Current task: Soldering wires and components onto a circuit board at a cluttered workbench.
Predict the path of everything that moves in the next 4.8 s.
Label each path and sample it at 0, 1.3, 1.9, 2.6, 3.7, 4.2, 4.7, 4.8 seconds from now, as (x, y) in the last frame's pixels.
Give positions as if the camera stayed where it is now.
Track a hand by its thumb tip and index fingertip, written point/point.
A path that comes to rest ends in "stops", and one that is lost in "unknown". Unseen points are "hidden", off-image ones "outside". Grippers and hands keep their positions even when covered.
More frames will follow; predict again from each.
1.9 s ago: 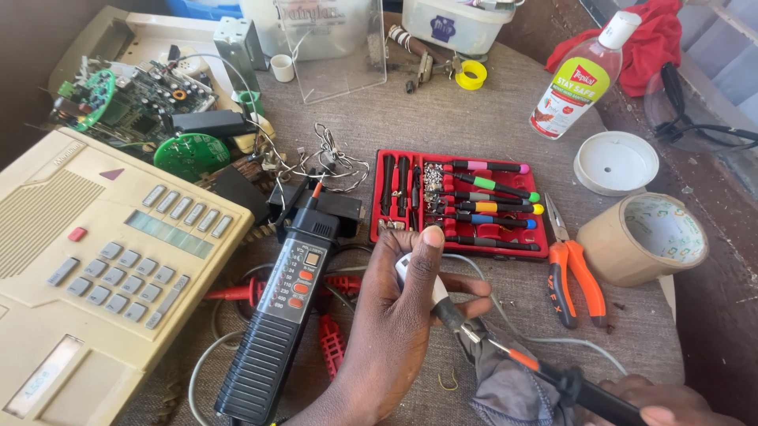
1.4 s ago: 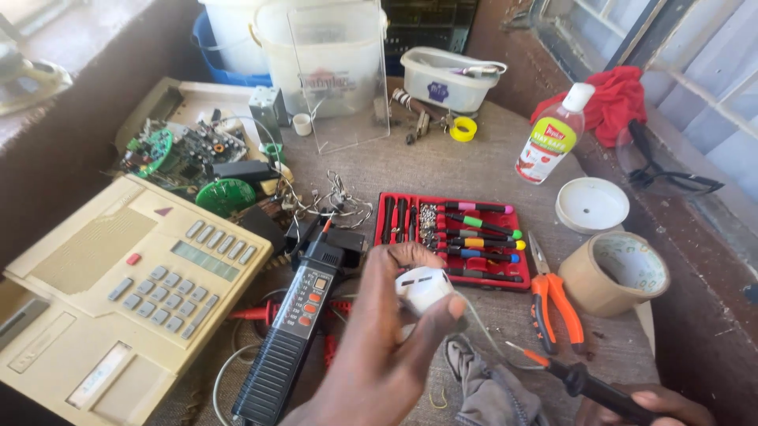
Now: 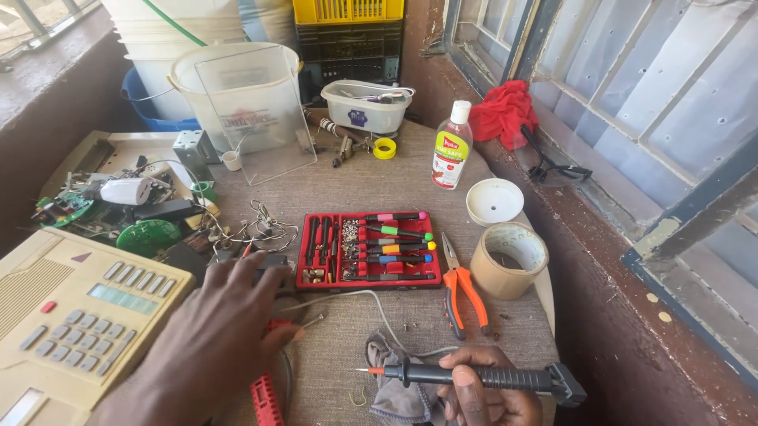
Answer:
black voltage tester body with orange buttons: (263, 267) (236, 200) (214, 223) (209, 224) stops
black test probe with orange tip: (480, 377) (469, 376) (476, 377) (474, 375) (492, 350) (463, 349) (461, 369) (466, 376)
left hand: (296, 328)/(284, 267) (230, 215)/(234, 180) (251, 277)/(275, 248) (242, 251)/(260, 215) (246, 293)/(270, 276) (284, 277)/(275, 267) (274, 284)/(261, 288) (277, 281)/(263, 289)
right hand: (459, 365)/(443, 371) (453, 364)/(438, 374) (458, 365)/(444, 376) (461, 362)/(445, 372) (518, 374)/(507, 350) (451, 350)/(443, 329) (445, 378)/(432, 335) (456, 416)/(451, 348)

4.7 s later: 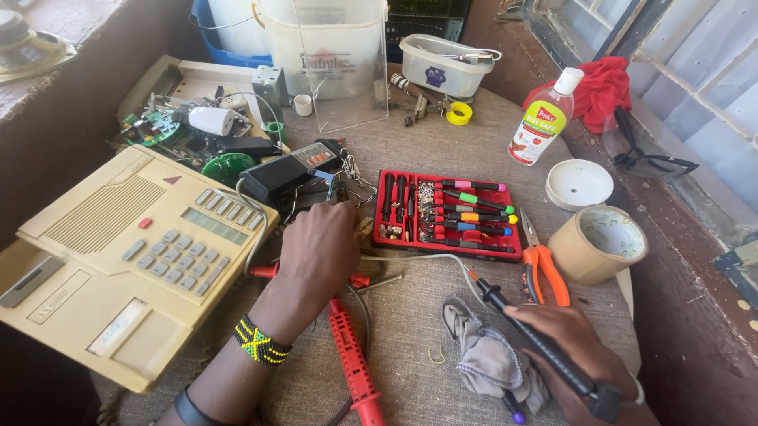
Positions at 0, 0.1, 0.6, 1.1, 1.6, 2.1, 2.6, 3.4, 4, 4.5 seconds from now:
black test probe with orange tip: (547, 346) (552, 353) (569, 304) (545, 290) stops
grey cloth: (491, 361) (491, 361) (491, 361) (491, 361) (491, 361) (491, 361) (484, 341) (496, 323) stops
left hand: (353, 235)/(341, 237) (357, 232)/(343, 238) (362, 232)/(343, 236) (341, 232)/(345, 226) (352, 231)/(342, 237) (356, 232)/(340, 231) (354, 236)/(339, 231) (333, 236)/(353, 242) (355, 242)/(348, 220) (355, 238)/(358, 223)
right hand: (523, 351)/(515, 309) (532, 389)/(535, 323) (559, 320)/(532, 280) (593, 304)/(541, 306) (570, 403)/(558, 358) (564, 381)/(549, 367) (467, 416)/(453, 392) (450, 386)/(432, 364) (452, 372)/(440, 347) (452, 372)/(442, 357)

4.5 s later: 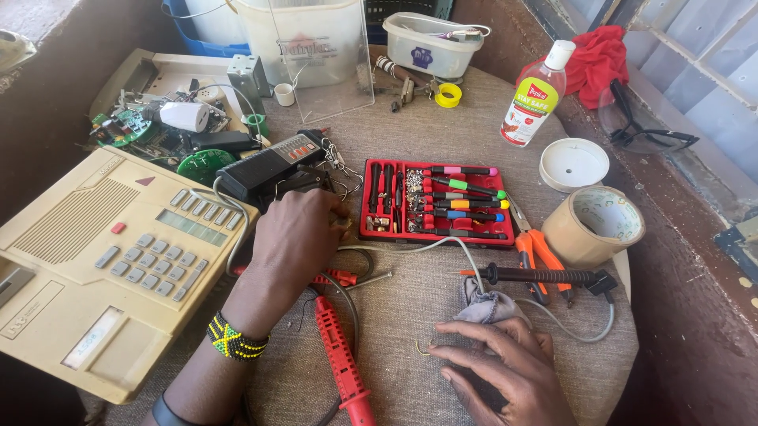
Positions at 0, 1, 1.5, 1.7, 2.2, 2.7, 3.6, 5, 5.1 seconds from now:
small razor blade: hidden hidden hidden (432, 302) hidden hidden hidden (483, 305) (482, 306)
left hand: (342, 232)/(345, 216) (326, 222)/(319, 222) (377, 230)/(383, 237) (438, 327)/(437, 320) (409, 333)/(411, 338) (385, 309)/(398, 312) (386, 319)/(399, 324) (413, 297)/(408, 290) (402, 291)/(407, 288)
right hand: (443, 367)/(432, 352) (453, 362)/(440, 353) (468, 351)/(466, 314) (449, 345)/(467, 293) (503, 326)/(493, 303) (421, 314)/(416, 300) (431, 345)/(416, 331) (479, 321)/(504, 294) (479, 321)/(503, 293)

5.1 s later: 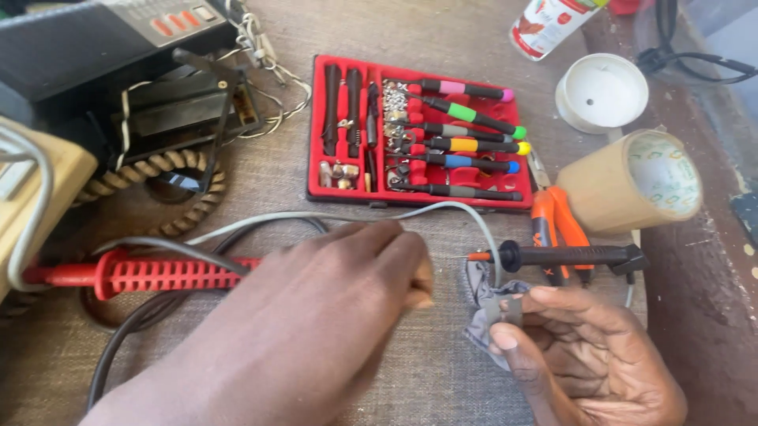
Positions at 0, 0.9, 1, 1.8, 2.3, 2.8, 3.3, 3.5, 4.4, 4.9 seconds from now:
short yellow wire: hidden (457, 355) (450, 311) (477, 290) (486, 305) (490, 302) (541, 307) (625, 294) (388, 312) (391, 315)
small razor blade: (506, 310) (540, 316) (535, 311) (504, 289) (517, 293) (527, 295) (595, 304) (693, 284) (403, 307) (396, 307)
left hand: (394, 302)/(402, 296) (408, 362)/(448, 360) (423, 318)/(433, 320) (474, 298)/(473, 330) (498, 305)/(500, 315) (512, 309)/(522, 320) (570, 326)/(576, 346) (653, 328)/(672, 345) (381, 312)/(367, 337) (374, 323)/(365, 343)
right hand: (501, 332)/(541, 294) (534, 332)/(565, 297) (525, 332)/(554, 293) (498, 314)/(502, 298) (503, 314)/(514, 295) (511, 298)/(537, 288) (571, 318)/(600, 295) (658, 306)/(683, 278) (414, 307)/(416, 298) (407, 316)/(411, 305)

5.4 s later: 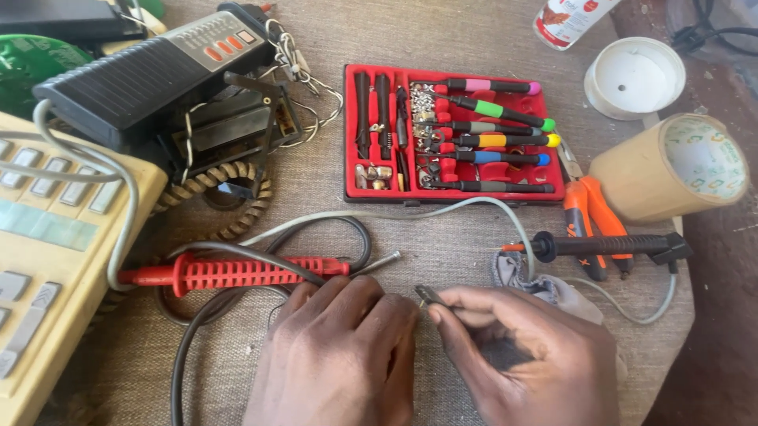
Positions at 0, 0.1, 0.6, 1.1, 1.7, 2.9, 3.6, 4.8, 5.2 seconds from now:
short yellow wire: (422, 304) (422, 306) (421, 301) hidden hidden hidden hidden hidden (449, 309)
small razor blade: (428, 295) (426, 294) (435, 299) (429, 303) (424, 297) (429, 306) (426, 302) (432, 304) (496, 317)
left hand: (410, 312)/(401, 335) (413, 311)/(401, 334) (415, 319)/(401, 327) (415, 319)/(399, 329) (414, 318)/(396, 329) (412, 322)/(395, 330) (415, 321)/(402, 323) (418, 319)/(414, 327) (437, 306)/(436, 309)
right hand: (437, 308)/(440, 300) (435, 308)/(438, 300) (447, 314)/(449, 294) (444, 305)/(437, 297) (436, 307)/(433, 297) (436, 318)/(439, 301) (433, 315)/(432, 300) (439, 323)/(443, 294) (511, 310)/(492, 294)

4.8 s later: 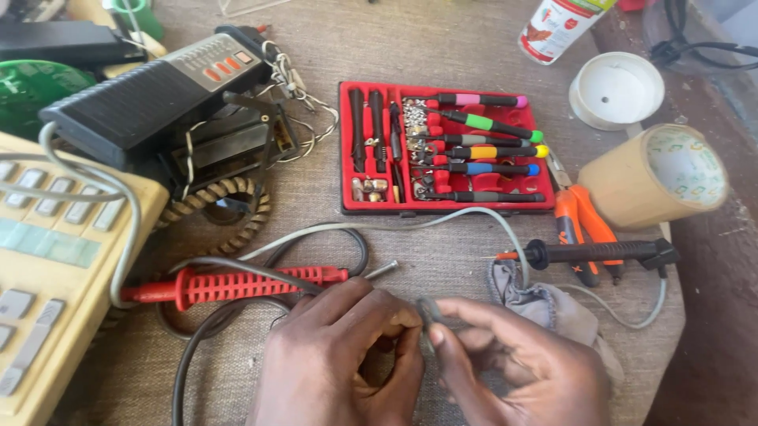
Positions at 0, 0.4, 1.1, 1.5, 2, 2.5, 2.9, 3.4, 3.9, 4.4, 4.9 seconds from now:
short yellow wire: hidden (445, 316) (450, 320) (431, 307) (429, 303) (426, 300) (424, 300) (418, 302) (414, 307) (410, 313) (417, 306)
small razor blade: (429, 312) (492, 323) (468, 335) (460, 314) (444, 311) (441, 308) (437, 315) (431, 308) (423, 302) (418, 304) (411, 313)
left hand: (416, 327)/(411, 335) (434, 314)/(432, 317) (446, 316)/(437, 316) (426, 317)/(408, 321) (429, 304)/(410, 321) (419, 293)/(408, 310) (416, 286)/(412, 308) (409, 292)/(407, 315) (409, 309)/(398, 328) (407, 315)/(386, 340) (407, 329)/(382, 345)
right hand: (436, 331)/(439, 302) (505, 316)/(487, 301) (484, 339)/(463, 335) (472, 309)/(464, 297) (459, 310)/(450, 296) (452, 308)/(443, 292) (456, 317)/(454, 294) (446, 330)/(442, 297) (431, 314)/(435, 293) (429, 315)/(429, 297) (424, 320)/(419, 312)

